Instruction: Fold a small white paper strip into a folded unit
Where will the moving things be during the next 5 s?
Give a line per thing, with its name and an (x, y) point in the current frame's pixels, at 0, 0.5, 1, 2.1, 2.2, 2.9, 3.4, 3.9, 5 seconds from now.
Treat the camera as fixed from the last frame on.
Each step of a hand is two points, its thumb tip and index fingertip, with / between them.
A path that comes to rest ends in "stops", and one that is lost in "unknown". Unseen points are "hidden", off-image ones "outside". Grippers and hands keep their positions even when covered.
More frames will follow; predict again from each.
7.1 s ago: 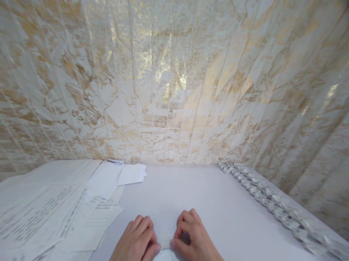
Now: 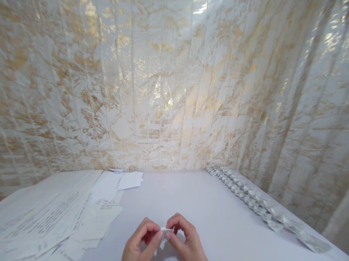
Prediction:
small white paper piece: (166, 230) (164, 233) (164, 230) (161, 234) (160, 236) (162, 235) (162, 234) (166, 226) (163, 235)
right hand: (165, 232)/(166, 233) (164, 233)/(165, 237) (165, 230)/(167, 237) (171, 247)/(161, 240) (170, 244)/(162, 238) (173, 244)/(163, 241) (167, 239)/(164, 238) (175, 234)/(167, 236) (166, 229)/(167, 230)

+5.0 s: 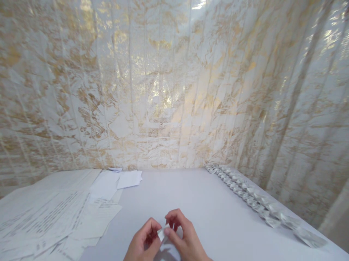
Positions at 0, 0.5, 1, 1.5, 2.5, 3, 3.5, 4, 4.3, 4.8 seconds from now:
small white paper piece: (162, 233) (165, 236) (164, 237) (165, 231) (164, 223) (164, 224) (163, 222) (163, 228) stops
right hand: (165, 227)/(166, 228) (168, 221)/(171, 234) (167, 222)/(171, 233) (169, 220)/(171, 232) (172, 214)/(166, 224) (165, 225)/(164, 221) (163, 230)/(163, 224) (165, 224)/(167, 229) (166, 224)/(169, 229) (165, 226)/(165, 220)

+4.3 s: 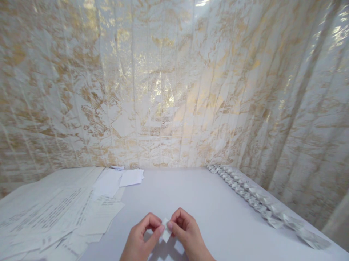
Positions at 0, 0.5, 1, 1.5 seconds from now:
left hand: (163, 223)/(159, 234) (161, 224)/(155, 227) (162, 225)/(158, 228) (165, 226)/(158, 240)
right hand: (168, 222)/(171, 227) (167, 224)/(167, 218) (166, 225)/(169, 232) (167, 223)/(169, 232)

